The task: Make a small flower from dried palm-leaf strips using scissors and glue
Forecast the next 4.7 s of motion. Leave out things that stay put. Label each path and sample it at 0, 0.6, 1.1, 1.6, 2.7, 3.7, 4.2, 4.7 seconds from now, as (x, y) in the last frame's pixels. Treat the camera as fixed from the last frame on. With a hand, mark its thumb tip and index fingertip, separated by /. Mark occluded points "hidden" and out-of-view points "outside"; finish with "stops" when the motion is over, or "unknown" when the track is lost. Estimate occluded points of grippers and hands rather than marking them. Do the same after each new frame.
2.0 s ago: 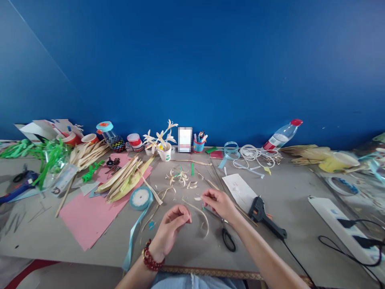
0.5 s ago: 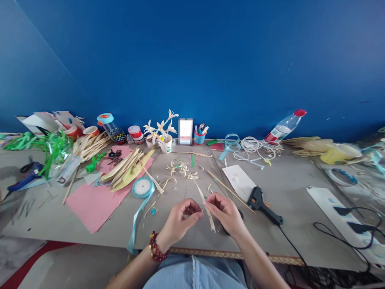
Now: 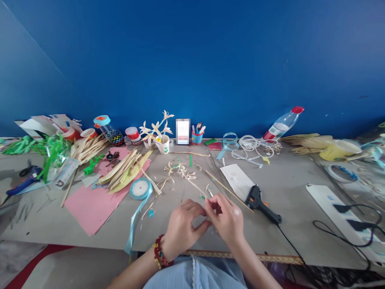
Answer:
black-handled scissors: (222, 216) (222, 213) (225, 213) (229, 223) (215, 228) (217, 230) (220, 231) (220, 231)
pale dried palm-leaf strip: (203, 195) (198, 195) (198, 192) (199, 191) (206, 197) (208, 197) (213, 206) (210, 205)
left hand: (208, 221)/(211, 218) (198, 203)/(196, 202) (197, 201)/(197, 207) (198, 201)/(198, 208) (205, 208)/(200, 212) (205, 207)/(200, 212) (204, 203)/(201, 207) (203, 203)/(199, 205)
right hand: (208, 201)/(211, 209) (227, 215)/(229, 214) (233, 219)/(234, 218) (227, 226)/(225, 227) (217, 237)/(215, 238) (217, 236)/(217, 241) (221, 240)/(224, 245) (222, 244)/(223, 245)

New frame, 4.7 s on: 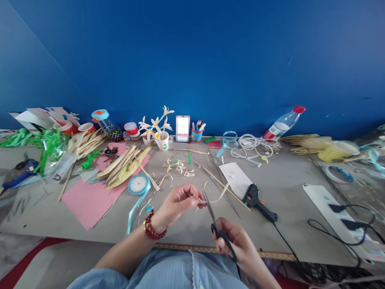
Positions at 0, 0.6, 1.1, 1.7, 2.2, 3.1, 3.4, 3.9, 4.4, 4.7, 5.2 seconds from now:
black-handled scissors: (217, 228) (217, 229) (219, 231) (227, 233) (224, 223) (210, 210) (207, 221) (207, 223) (209, 223) stops
pale dried palm-leaf strip: (208, 202) (205, 201) (204, 201) (208, 201) (207, 203) (194, 195) (194, 194) (193, 194) (195, 195) (196, 197) (197, 197)
left hand: (201, 200)/(196, 202) (199, 198)/(195, 199) (201, 199)/(195, 200) (210, 202)/(203, 202) (208, 201)/(204, 202) (197, 203)/(193, 205) (195, 201)/(192, 203) (196, 202)/(193, 203) (197, 203)/(194, 203) (200, 204)/(196, 206) (200, 204)/(195, 208)
right hand: (218, 240)/(220, 241) (216, 236)/(221, 242) (220, 239)/(225, 244) (223, 241)/(237, 247) (223, 229)/(221, 233) (203, 216)/(206, 216) (207, 236)/(207, 234) (206, 235)/(209, 234) (208, 236)/(211, 236) (208, 237)/(213, 235) (211, 235)/(214, 233)

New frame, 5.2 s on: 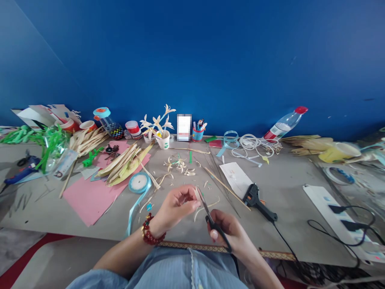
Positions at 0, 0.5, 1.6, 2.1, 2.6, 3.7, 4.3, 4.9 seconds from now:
black-handled scissors: (211, 221) (211, 221) (212, 222) (211, 222) (211, 222) (218, 198) stops
pale dried palm-leaf strip: (198, 196) (199, 197) (200, 198) (199, 198) (197, 199) (201, 208) (198, 206) (197, 200)
left hand: (201, 203)/(196, 207) (201, 204)/(198, 207) (202, 204)/(196, 207) (201, 204)/(195, 207) (198, 206)/(194, 210) (198, 212)/(194, 210) (197, 208)/(191, 207) (196, 204)/(194, 197)
right hand: (211, 234)/(214, 232) (211, 234)/(216, 231) (210, 233)/(216, 233) (209, 233)/(217, 234) (206, 234)/(221, 233) (205, 207)/(208, 198) (200, 208)/(205, 201) (201, 201)/(206, 198)

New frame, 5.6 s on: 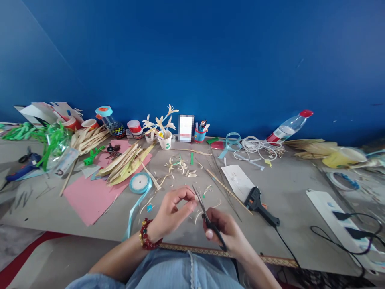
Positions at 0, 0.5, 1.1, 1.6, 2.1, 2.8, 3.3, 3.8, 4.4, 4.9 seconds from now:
black-handled scissors: (208, 219) (207, 221) (206, 220) (207, 219) (207, 220) (209, 220) (202, 219) (200, 217) (219, 214) (227, 222)
pale dried palm-leaf strip: (196, 198) (197, 200) (197, 200) (196, 199) (194, 198) (192, 193) (194, 192) (192, 192) (191, 192) (194, 199)
left hand: (195, 201)/(194, 210) (195, 203)/(194, 211) (196, 202)/(194, 210) (196, 202)/(193, 211) (195, 200)/(192, 209) (192, 194)/(188, 198) (189, 189)/(189, 194) (188, 189)/(187, 194) (189, 191)/(189, 196) (192, 197)/(191, 201)
right hand: (206, 233)/(211, 230) (204, 235)/(211, 233) (203, 233)/(213, 232) (203, 232)/(214, 231) (207, 232)/(212, 234) (204, 226)/(203, 225) (198, 227)/(196, 226) (195, 224)/(199, 226) (211, 221)/(223, 225) (228, 227)/(237, 230)

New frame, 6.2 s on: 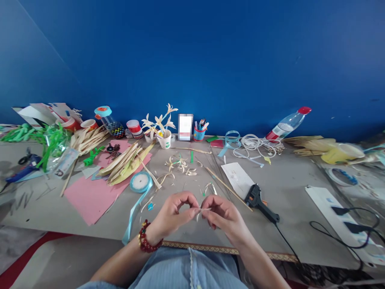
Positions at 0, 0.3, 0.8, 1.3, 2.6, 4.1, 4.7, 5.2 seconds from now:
left hand: (199, 209)/(197, 214) (198, 210)/(196, 215) (193, 209)/(191, 212) (195, 214)/(194, 217) (190, 205)/(187, 210) (198, 207)/(197, 210) (198, 210)/(195, 212) (199, 211)/(197, 213)
right hand: (201, 210)/(205, 214) (204, 212)/(207, 215) (218, 205)/(218, 208) (211, 213)/(215, 218) (211, 204)/(214, 211) (205, 210)/(206, 210) (212, 206)/(216, 214) (203, 211)/(207, 216)

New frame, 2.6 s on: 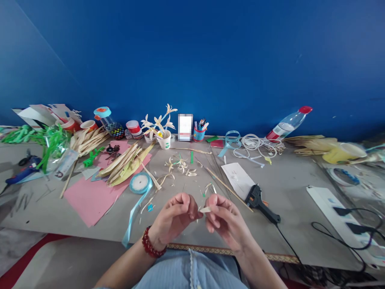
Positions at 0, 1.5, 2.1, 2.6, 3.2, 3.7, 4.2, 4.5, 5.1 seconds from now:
pale dried palm-leaf strip: (205, 210) (204, 210) (204, 216) (201, 214) (204, 211) (201, 210) (200, 212) (198, 211) (196, 206)
left hand: (190, 206)/(186, 212) (198, 209)/(197, 211) (197, 212)/(195, 213) (199, 213)/(197, 215) (199, 210)/(197, 212) (194, 207)/(191, 211) (193, 208)/(189, 212) (194, 208)/(192, 211) (189, 205)/(187, 209)
right hand: (211, 206)/(214, 212) (205, 211)/(206, 212) (212, 208)/(216, 216) (202, 213)/(207, 217) (204, 213)/(207, 215) (219, 207)/(222, 215) (212, 205)/(217, 214) (201, 211)/(203, 213) (199, 208)/(200, 210)

